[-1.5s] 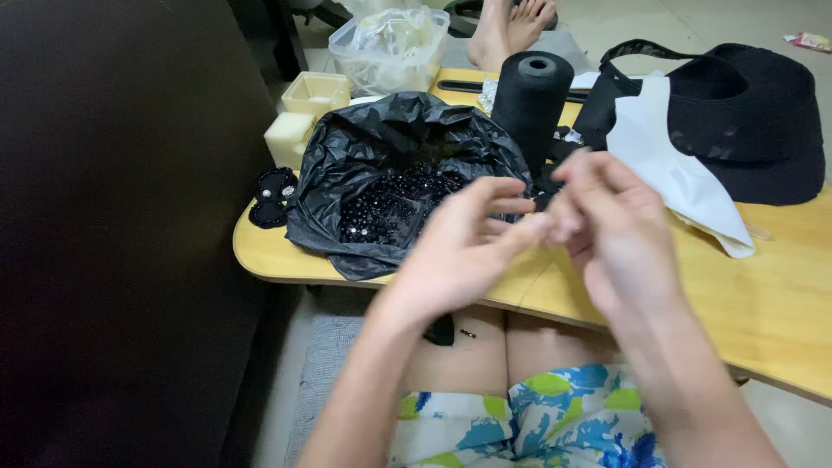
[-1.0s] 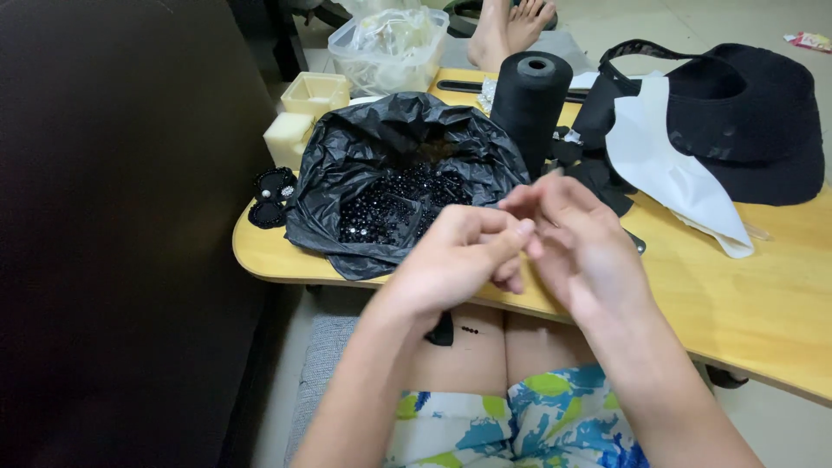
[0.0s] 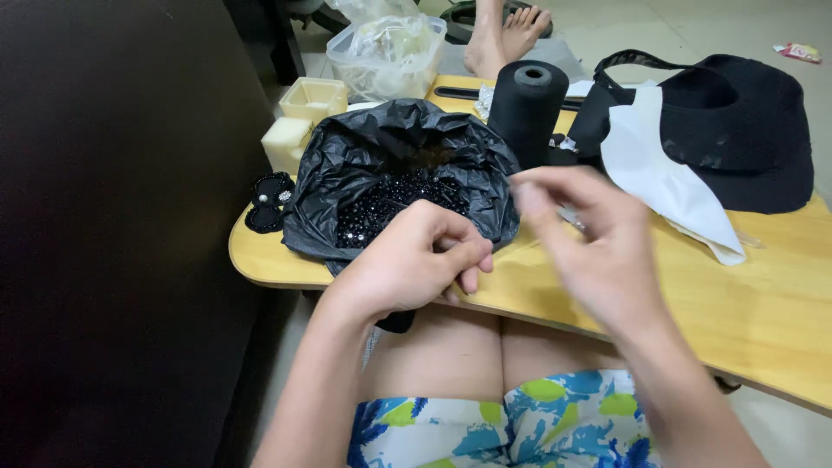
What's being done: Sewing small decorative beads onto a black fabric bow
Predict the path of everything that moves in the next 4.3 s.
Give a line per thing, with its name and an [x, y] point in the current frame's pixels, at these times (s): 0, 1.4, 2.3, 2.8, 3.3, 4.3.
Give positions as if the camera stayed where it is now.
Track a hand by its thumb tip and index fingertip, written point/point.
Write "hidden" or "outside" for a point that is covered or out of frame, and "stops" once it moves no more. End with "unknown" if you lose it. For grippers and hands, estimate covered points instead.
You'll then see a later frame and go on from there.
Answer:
black fabric bow with rhinestone: [397, 320] [478, 277] [479, 279] [485, 280] [485, 286] [363, 259]
threaded sewing needle: hidden [491, 220] [483, 229] [485, 229] [488, 238] hidden
left hand: [483, 253]/[483, 278] [472, 239]/[487, 229] [458, 247]/[474, 235] [467, 241]/[476, 230] [473, 247]/[478, 240] [339, 225]/[342, 216]
right hand: [526, 201]/[516, 185] [508, 215]/[499, 222] [497, 240]/[496, 228] [497, 241]/[500, 224] [500, 247]/[505, 227] [555, 205]/[555, 214]

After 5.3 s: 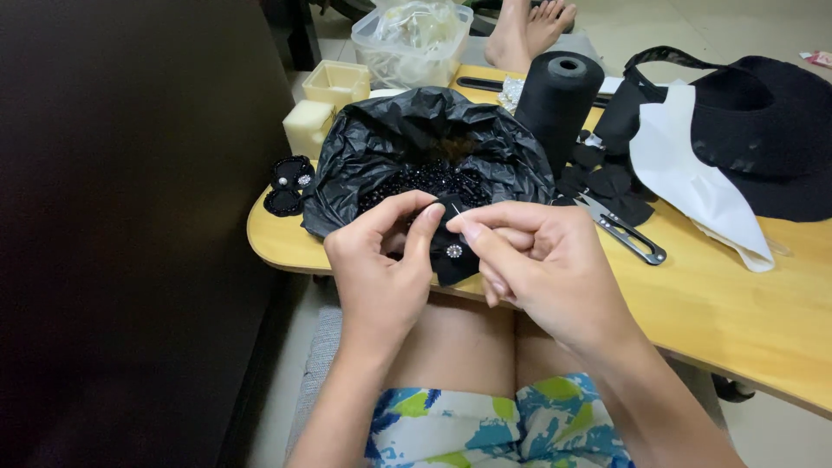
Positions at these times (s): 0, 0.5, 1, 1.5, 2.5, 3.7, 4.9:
black fabric bow with rhinestone: [454, 248] [458, 252] [462, 252] [467, 253] [469, 243] [427, 278] [461, 287]
left hand: [431, 214]/[431, 205] [440, 219]/[441, 205] [443, 219]/[444, 207] [451, 223]/[452, 210] [467, 217]/[474, 206] [435, 237]/[444, 241] [486, 263]/[498, 251]
right hand: [472, 233]/[450, 230] [474, 234]/[457, 236] [474, 233]/[459, 237] [473, 231]/[461, 241] [631, 162]/[641, 148] [658, 164]/[651, 167] [513, 251]/[512, 264]

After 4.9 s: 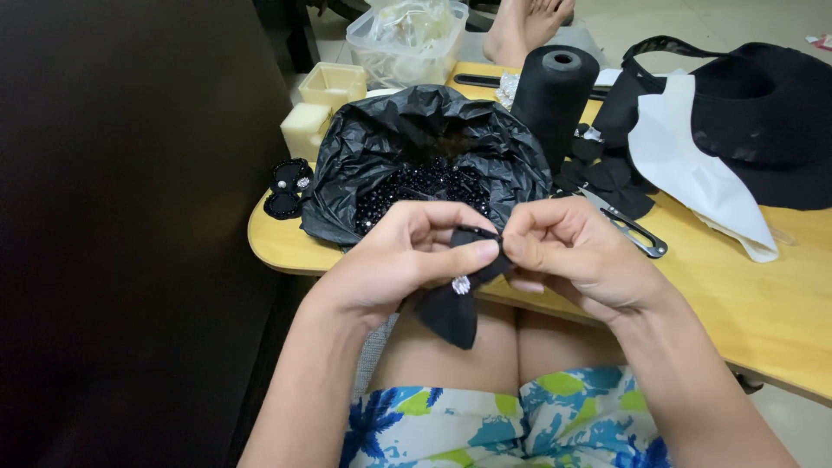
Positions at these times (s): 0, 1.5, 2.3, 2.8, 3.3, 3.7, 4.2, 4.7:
black fabric bow with rhinestone: [460, 283] [458, 251] [457, 253] [459, 251] [461, 249] [466, 250] [462, 239] [444, 236]
threaded sewing needle: hidden [500, 233] [497, 232] [497, 232] [498, 232] [491, 223] [488, 215] hidden
left hand: [485, 258]/[497, 246] [469, 241]/[469, 242] [470, 243]/[472, 243] [475, 241]/[475, 242] [479, 241]/[481, 240] [481, 243]/[481, 243] [475, 233]/[481, 239] [456, 240]/[453, 246]
right hand: [512, 246]/[512, 259] [514, 214]/[502, 219] [503, 217]/[504, 232] [501, 218]/[500, 233] [497, 218]/[497, 235] [494, 221]/[491, 233] [491, 239]/[483, 204] [574, 176]/[566, 170]

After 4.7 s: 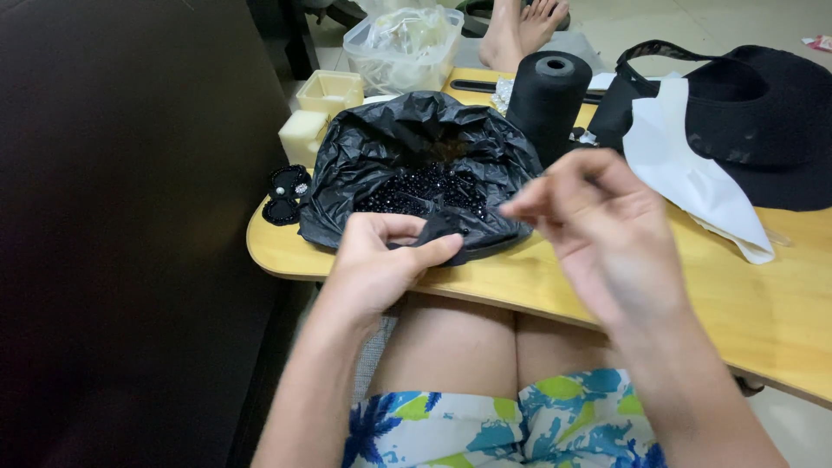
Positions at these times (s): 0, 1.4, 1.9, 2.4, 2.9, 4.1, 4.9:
black fabric bow with rhinestone: [439, 241] [427, 262] [430, 265] [431, 266] [432, 267] [434, 266] [439, 287]
threaded sewing needle: hidden [463, 236] [464, 241] [464, 245] [465, 246] [466, 246] [469, 266]
left hand: [451, 244]/[448, 251] [431, 256]/[424, 266] [437, 258]/[432, 265] [438, 262]/[433, 268] [438, 261]/[438, 271] [440, 261]/[438, 270] [446, 280]/[435, 279]
right hand: [563, 180]/[555, 174] [483, 232]/[476, 233] [481, 234]/[477, 237] [481, 236]/[477, 240] [484, 237]/[481, 241] [484, 236]/[481, 238] [487, 257]/[479, 263]

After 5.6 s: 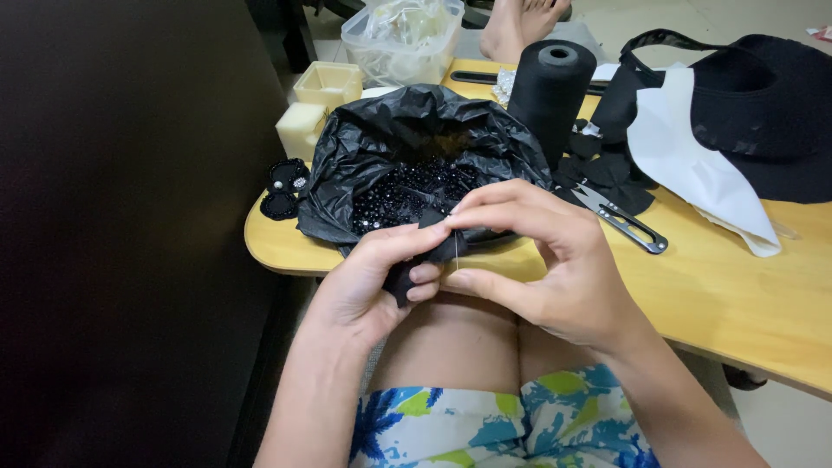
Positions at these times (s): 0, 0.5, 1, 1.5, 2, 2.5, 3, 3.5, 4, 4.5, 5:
black fabric bow with rhinestone: [422, 257] [405, 228] [424, 230] [429, 235] [451, 270] [469, 291] [402, 278] [404, 295] [409, 307] stops
threaded sewing needle: [456, 250] hidden hidden hidden hidden hidden hidden hidden [542, 208] [562, 216] [513, 213]
left hand: [433, 233]/[433, 237] [402, 193]/[410, 204] [421, 198]/[431, 195] [435, 195]/[432, 192] [469, 228]/[462, 212] [467, 246]/[472, 236] [394, 230]/[398, 225] [405, 248]/[408, 243] [369, 268]/[368, 286] [400, 219]/[395, 217] [435, 207]/[431, 205]
right hand: [457, 285]/[454, 229] [541, 193]/[529, 193] [471, 225]/[463, 230] [461, 225]/[458, 213] [481, 243]/[476, 244] [493, 252]/[490, 251] [630, 155]/[621, 170] [622, 157]/[613, 174] [554, 190]/[542, 203] [528, 203]/[515, 197] [522, 214]/[508, 207]

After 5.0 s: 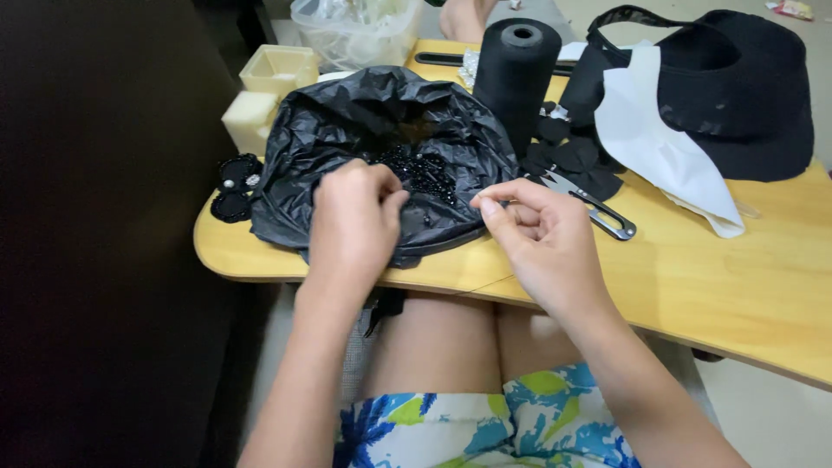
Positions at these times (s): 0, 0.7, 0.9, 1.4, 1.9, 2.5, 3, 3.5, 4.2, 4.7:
left hand: [401, 201]/[397, 200] [411, 223]/[406, 211] [436, 250]/[427, 238] [400, 214]/[403, 208] [470, 200]/[460, 187] [390, 205]/[399, 195] [421, 191]/[415, 189] [434, 204]/[423, 180] [422, 196]/[423, 181] [423, 182]/[421, 175]

